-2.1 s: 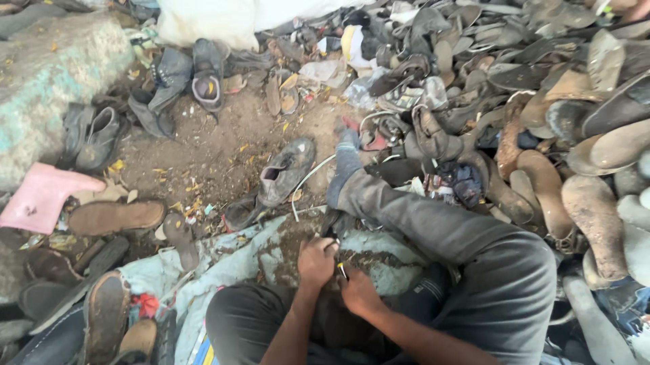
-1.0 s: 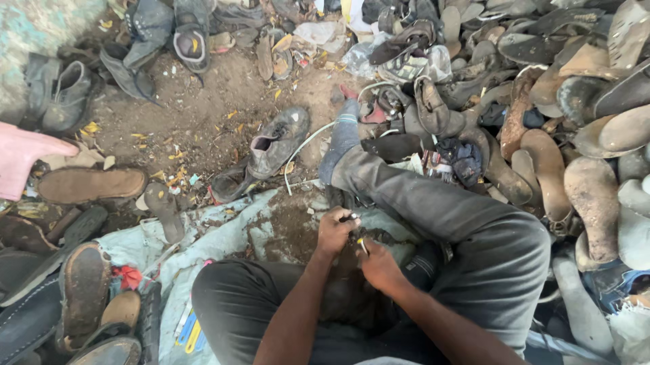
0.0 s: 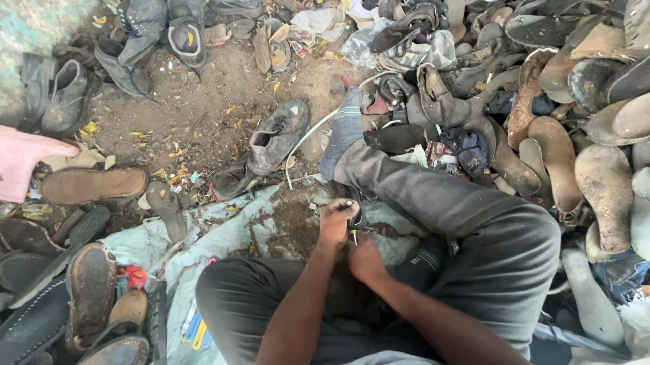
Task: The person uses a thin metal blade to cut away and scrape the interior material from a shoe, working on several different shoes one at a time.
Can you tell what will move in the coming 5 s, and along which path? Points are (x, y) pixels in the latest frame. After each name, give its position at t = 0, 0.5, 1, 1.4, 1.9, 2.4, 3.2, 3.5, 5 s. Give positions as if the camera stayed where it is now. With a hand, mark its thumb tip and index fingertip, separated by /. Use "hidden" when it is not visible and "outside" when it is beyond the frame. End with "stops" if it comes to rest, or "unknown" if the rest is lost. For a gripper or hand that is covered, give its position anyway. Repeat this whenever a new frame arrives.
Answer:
knife with yellow and white handle: (353, 233) (349, 233) (356, 237) (350, 220) (349, 211) (346, 221) (337, 225) (334, 228) (346, 236)
black shoe: (349, 204) (347, 204) (347, 200) (301, 212) (303, 213) (304, 212) (305, 202) (303, 202) (304, 210)
left hand: (358, 205)/(356, 202) (348, 198)/(346, 194) (346, 224)/(344, 222) (338, 219)/(336, 211) (338, 202)/(332, 198) (334, 201)/(328, 198) (324, 194)/(321, 191) (319, 193)/(319, 190) (306, 173)/(304, 179)
right hand: (353, 242)/(354, 239) (345, 237)/(345, 236) (353, 245)/(355, 235) (355, 231)/(354, 224) (353, 218)/(352, 213) (349, 233)/(350, 221) (341, 240)/(344, 234) (337, 244)/(341, 239) (351, 252)/(355, 241)

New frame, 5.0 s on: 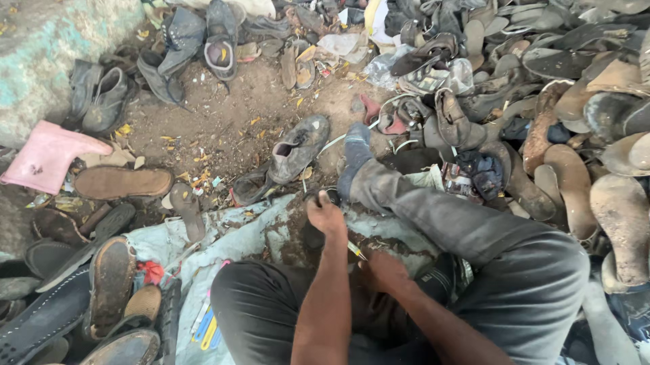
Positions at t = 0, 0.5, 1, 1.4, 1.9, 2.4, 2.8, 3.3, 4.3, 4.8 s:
knife with yellow and white handle: (356, 250) (355, 251) (347, 241) (345, 260) (344, 269) (336, 297) (352, 299) (369, 271) (356, 253) (347, 253)
black shoe: (317, 221) (321, 208) (321, 220) (321, 220) (325, 221) (332, 224) (341, 222) stops
left hand: (321, 186)/(319, 191) (341, 222)/(327, 210) (331, 214)/(320, 217) (332, 214)/(322, 217) (329, 207)/(329, 210) (332, 217)/(329, 208) (344, 211)/(318, 206) (334, 235)/(335, 211) (352, 228)/(349, 224) (348, 232)/(344, 227)
right hand: (361, 267)/(365, 257) (361, 264)/(363, 255) (354, 253)/(354, 246) (351, 274)/(352, 264) (347, 286)/(350, 278) (338, 311)/(343, 286) (360, 318)/(352, 300) (373, 289)/(378, 269) (354, 267)/(358, 261) (342, 264)/(346, 260)

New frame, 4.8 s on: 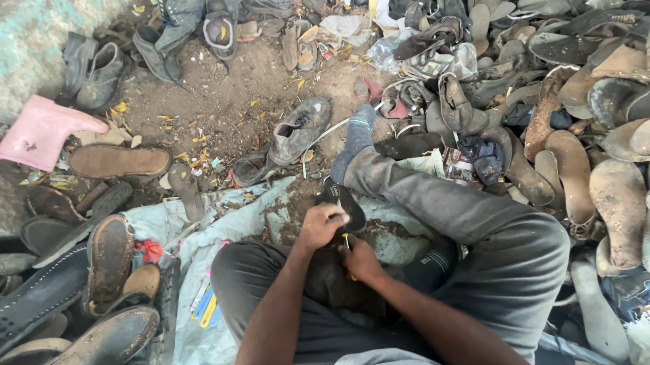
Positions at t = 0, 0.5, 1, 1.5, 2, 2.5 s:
knife with yellow and white handle: (345, 237) (355, 210) (329, 196) (332, 201) (334, 211) hidden
left hand: (347, 216)/(344, 211) (330, 206)/(313, 197) (325, 201)/(317, 196) (324, 202)/(319, 205) (318, 202)/(312, 203) (306, 207)/(301, 205)
right hand: (341, 247)/(344, 244) (361, 228)/(364, 209) (343, 213)/(335, 193) (343, 214)/(335, 197) (342, 221)/(336, 205) (352, 247)/(343, 228)

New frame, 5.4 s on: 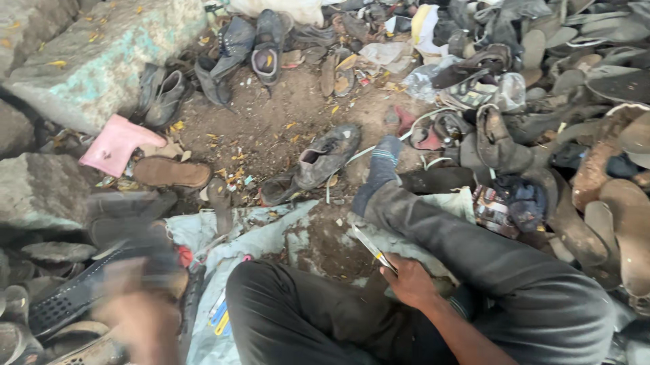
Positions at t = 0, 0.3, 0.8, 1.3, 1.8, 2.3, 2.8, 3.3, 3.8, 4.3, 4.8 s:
knife with yellow and white handle: (377, 253) (372, 260) (377, 258) (383, 237) (372, 252) (368, 244) (349, 233) (344, 234) (356, 252) (356, 255) (350, 251)
dusty grey shoe with pale lining: (327, 156) (327, 156) (331, 153) (325, 215) (332, 214) stops
left hand: (178, 281)/(175, 259) (256, 205)/(252, 196) (323, 175)/(318, 171) (324, 248)/(313, 240) (339, 242)/(333, 230) (342, 235)/(338, 234) (335, 241)/(337, 240) (336, 245)/(338, 243) (334, 240)/(336, 239) stops
right hand: (382, 270)/(383, 257) (379, 275)/(379, 261) (384, 273)/(385, 263) (387, 256)/(391, 242) (378, 269)/(382, 256) (377, 264)/(379, 244) (360, 255)/(359, 234) (363, 263)/(358, 235) (372, 285)/(367, 249) (373, 284)/(367, 254) (365, 277)/(360, 250)

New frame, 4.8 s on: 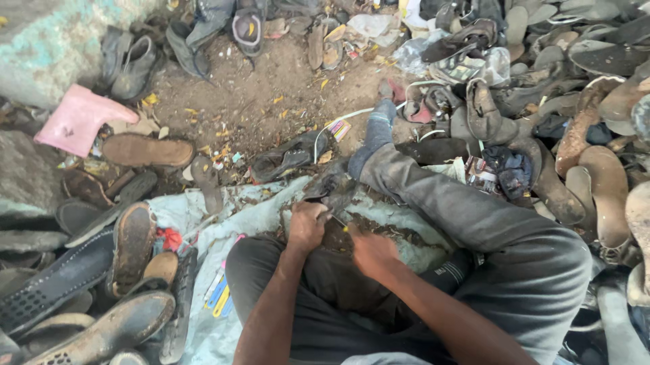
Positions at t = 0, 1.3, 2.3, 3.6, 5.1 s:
knife with yellow and white handle: (343, 226) (344, 255) (385, 252) (376, 245) (357, 234)
dusty grey shoe with pale lining: (328, 191) (334, 195) (361, 204) (364, 205) (341, 197)
left hand: (330, 215)/(327, 211) (336, 214)/(333, 212) (373, 213)/(371, 213) (365, 231)/(367, 227) (346, 200)/(343, 207)
right hand: (360, 251)/(353, 226) (347, 269)/(350, 267) (383, 273)/(386, 260) (374, 256)/(376, 251) (359, 252)/(359, 238)

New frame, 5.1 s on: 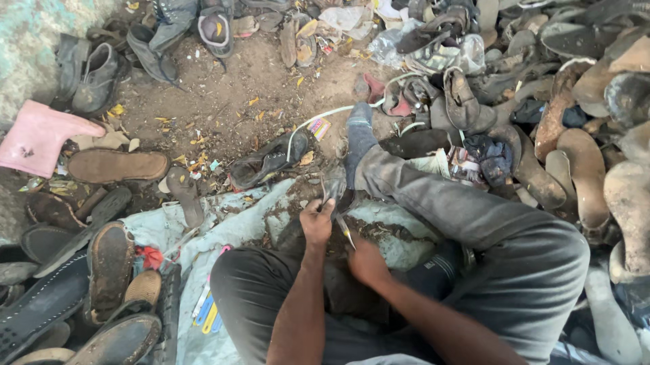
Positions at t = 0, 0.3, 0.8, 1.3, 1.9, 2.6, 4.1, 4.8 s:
knife with yellow and white handle: (346, 232) (347, 245) (343, 253) (365, 233) (348, 223) (341, 235) (363, 254) (346, 257)
dusty grey shoe with pale lining: (327, 197) (324, 196) (317, 196) (322, 189) (316, 211) (313, 211) (319, 196) (313, 201)
left hand: (332, 199)/(330, 207) (328, 198)/(325, 208) (319, 195)/(316, 209) (338, 178)/(330, 189) (329, 205)/(320, 212) (319, 207)/(318, 203) (336, 204)/(323, 208) (323, 198)/(316, 211)
right hand: (349, 250)/(348, 237) (353, 264)/(353, 246) (348, 273)/(349, 260) (368, 251)/(370, 237) (350, 234)/(349, 223) (346, 247)/(343, 240) (369, 271)/(368, 262) (349, 271)/(350, 260)

